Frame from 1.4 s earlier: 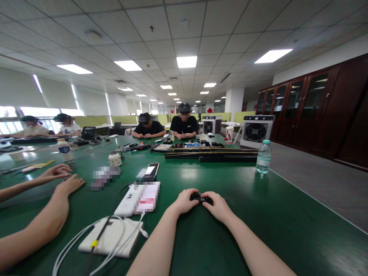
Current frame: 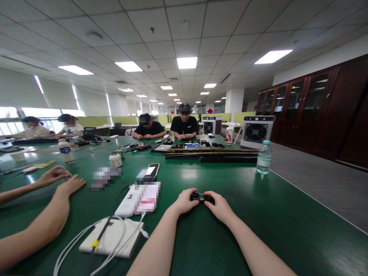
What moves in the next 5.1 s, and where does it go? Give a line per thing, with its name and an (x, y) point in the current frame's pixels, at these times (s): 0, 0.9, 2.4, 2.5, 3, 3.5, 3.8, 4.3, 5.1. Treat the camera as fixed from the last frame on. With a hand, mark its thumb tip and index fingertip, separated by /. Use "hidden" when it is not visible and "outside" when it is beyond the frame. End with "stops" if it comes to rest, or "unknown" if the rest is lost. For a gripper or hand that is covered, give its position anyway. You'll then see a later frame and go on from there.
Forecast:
tiny silver metal part: hidden hidden hidden hidden (206, 191) (212, 184) (216, 183) (218, 185) (213, 183)
right hand: (206, 202)/(203, 195) (206, 201)/(203, 196) (204, 202)/(200, 198) (204, 201)/(200, 198) (207, 194)/(206, 189) (211, 187)/(213, 183) (217, 185)/(216, 183) (219, 185)/(218, 185) (215, 185)/(215, 182)

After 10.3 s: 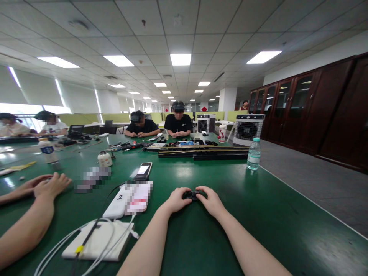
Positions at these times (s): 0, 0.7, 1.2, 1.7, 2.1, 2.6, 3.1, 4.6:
tiny silver metal part: hidden (204, 182) (210, 181) (212, 182) (212, 183) (201, 184) hidden hidden
right hand: (198, 195)/(195, 191) (203, 184)/(205, 182) (210, 182)/(212, 181) (213, 182)/(214, 182) (213, 182)/(213, 182) (201, 187)/(201, 184) (196, 200)/(192, 197) (199, 198)/(196, 192)

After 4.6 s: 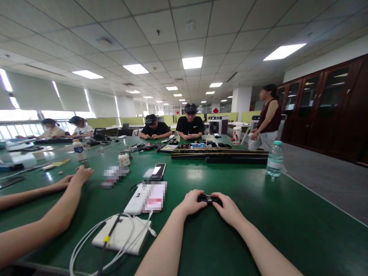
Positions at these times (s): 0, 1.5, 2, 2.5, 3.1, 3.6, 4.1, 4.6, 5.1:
tiny silver metal part: hidden hidden hidden hidden hidden (214, 190) (227, 184) (232, 185) (232, 185)
right hand: (214, 203)/(210, 196) (212, 203)/(209, 199) (212, 203)/(209, 199) (212, 203)/(209, 199) (212, 202)/(209, 200) (215, 193)/(214, 189) (227, 185)/(229, 184) (231, 186)/(232, 185) (233, 183)/(231, 186)

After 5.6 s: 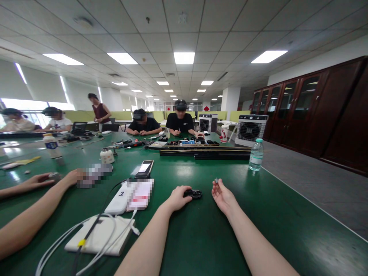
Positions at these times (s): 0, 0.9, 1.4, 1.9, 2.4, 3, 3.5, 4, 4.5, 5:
right hand: (217, 178)/(216, 182) (198, 195)/(195, 191) (198, 199)/(193, 193) (199, 199)/(196, 191) stops

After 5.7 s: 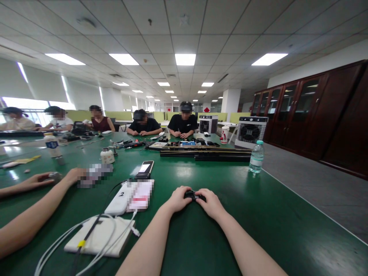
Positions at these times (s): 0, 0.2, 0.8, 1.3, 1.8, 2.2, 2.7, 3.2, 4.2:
tiny silver metal part: hidden hidden hidden (203, 182) (214, 181) (215, 182) (215, 182) (204, 183) hidden
right hand: (197, 199)/(194, 195) (197, 200)/(194, 195) (197, 199)/(194, 195) (204, 186)/(204, 182) (214, 181)/(215, 180) (216, 180)/(217, 182) (216, 182)/(216, 182) (204, 186)/(204, 183) (198, 200)/(194, 196)

